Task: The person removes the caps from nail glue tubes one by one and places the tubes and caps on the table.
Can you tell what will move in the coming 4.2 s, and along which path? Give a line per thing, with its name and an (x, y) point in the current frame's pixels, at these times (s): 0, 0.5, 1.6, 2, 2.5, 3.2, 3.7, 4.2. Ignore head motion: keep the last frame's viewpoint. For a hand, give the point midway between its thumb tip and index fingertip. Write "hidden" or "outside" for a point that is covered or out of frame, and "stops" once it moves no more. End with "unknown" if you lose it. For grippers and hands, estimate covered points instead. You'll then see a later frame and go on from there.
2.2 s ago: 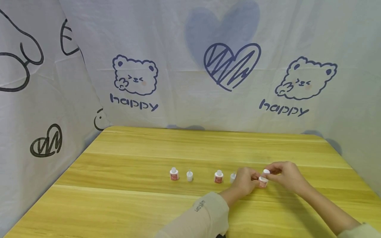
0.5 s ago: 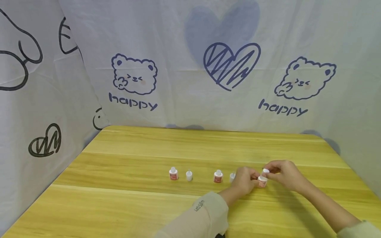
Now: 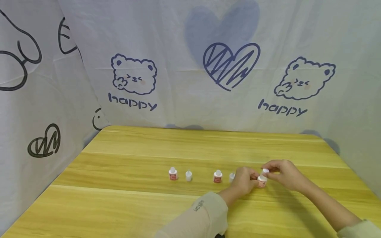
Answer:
white nail glue cap with brush: (265, 172) (267, 170) (273, 169) (276, 174) (277, 178) (280, 179) (276, 180) (274, 182)
right hand: (258, 169) (260, 165) (267, 166) (270, 172) (269, 178) (271, 178) (267, 177) (266, 178)

